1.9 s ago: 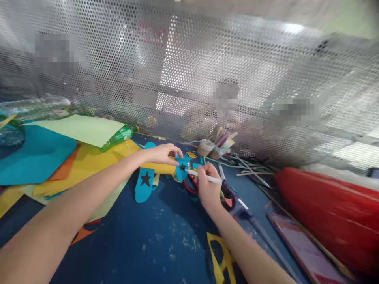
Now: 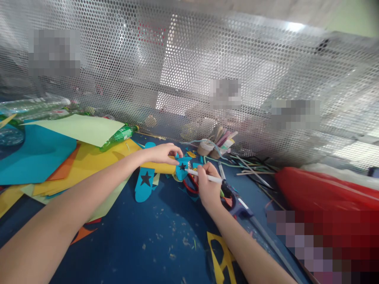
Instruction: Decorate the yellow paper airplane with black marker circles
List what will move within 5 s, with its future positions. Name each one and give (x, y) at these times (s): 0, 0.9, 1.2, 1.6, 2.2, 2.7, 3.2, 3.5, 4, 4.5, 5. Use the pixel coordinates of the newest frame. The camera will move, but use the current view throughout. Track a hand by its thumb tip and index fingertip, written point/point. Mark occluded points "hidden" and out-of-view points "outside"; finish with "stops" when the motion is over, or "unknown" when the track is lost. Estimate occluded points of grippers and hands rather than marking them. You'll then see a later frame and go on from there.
yellow and blue paper airplane: (163, 169) (164, 169) (164, 169) (163, 169) (164, 169) (164, 169) (163, 165) (162, 165) (162, 165) (179, 163) (181, 170)
white marker with black tip: (204, 176) (205, 176) (205, 176) (205, 176) (204, 176) (213, 176) (205, 175) (203, 175) (204, 176) (221, 168) (193, 175)
left hand: (179, 164)/(180, 160) (179, 165)/(180, 160) (179, 165)/(180, 160) (179, 165)/(180, 160) (179, 165)/(180, 160) (179, 165)/(181, 159) (183, 143)/(180, 150) (156, 148)/(153, 145) (138, 169)/(143, 153) (158, 169)/(157, 152) (163, 176)/(168, 163)
right hand: (198, 166)/(202, 177) (199, 167)/(203, 177) (199, 166)/(203, 177) (199, 166)/(203, 177) (199, 166)/(202, 177) (209, 162)/(208, 174) (198, 161)/(192, 165) (194, 163)/(190, 166) (193, 162)/(189, 167) (216, 155)/(211, 159) (183, 166)/(186, 172)

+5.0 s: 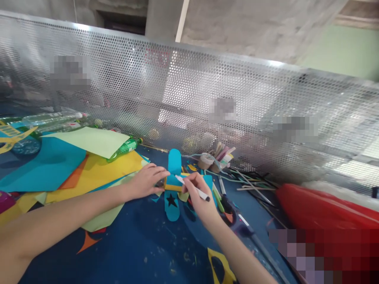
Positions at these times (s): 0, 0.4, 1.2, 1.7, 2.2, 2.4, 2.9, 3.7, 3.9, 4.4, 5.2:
white marker with black tip: (193, 188) (192, 189) (190, 189) (189, 191) (194, 190) (194, 189) (192, 188) (201, 185) (199, 185) (195, 186) (199, 187)
right hand: (184, 179)/(187, 185) (183, 181)/(191, 189) (182, 182)/(188, 190) (181, 184)/(187, 191) (187, 181)/(195, 190) (187, 179)/(194, 189) (186, 179)/(192, 188) (193, 176)/(199, 188) (192, 176)/(197, 188) (188, 177)/(196, 188) (193, 181)/(200, 189)

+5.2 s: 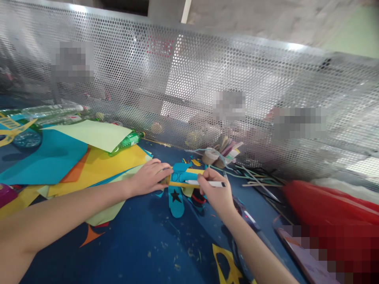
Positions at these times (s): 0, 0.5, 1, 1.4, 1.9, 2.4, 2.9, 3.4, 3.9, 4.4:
white marker with black tip: (205, 183) (207, 181) (206, 181) (212, 180) (209, 180) (208, 183) (212, 181) (212, 179) (218, 179) (215, 180)
right hand: (199, 176)/(206, 185) (200, 174)/(205, 184) (199, 172)/(205, 183) (205, 171)/(210, 184) (202, 172)/(208, 184) (200, 174)/(206, 185) (207, 175)/(213, 183) (206, 171)/(212, 182) (213, 172)/(218, 182) (208, 171)/(215, 182)

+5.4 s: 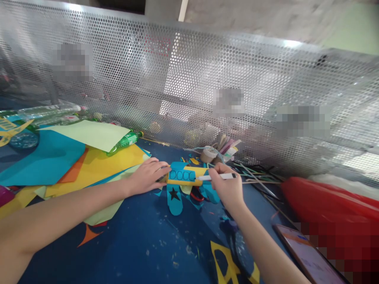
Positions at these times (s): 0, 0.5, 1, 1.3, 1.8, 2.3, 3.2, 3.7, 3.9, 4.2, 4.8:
white marker with black tip: (216, 177) (215, 176) (200, 182) (194, 183) (193, 181) (193, 182) (197, 184) (196, 181) stops
right hand: (211, 171)/(218, 179) (210, 170)/(215, 180) (192, 173)/(194, 176) (187, 175)/(193, 182) stops

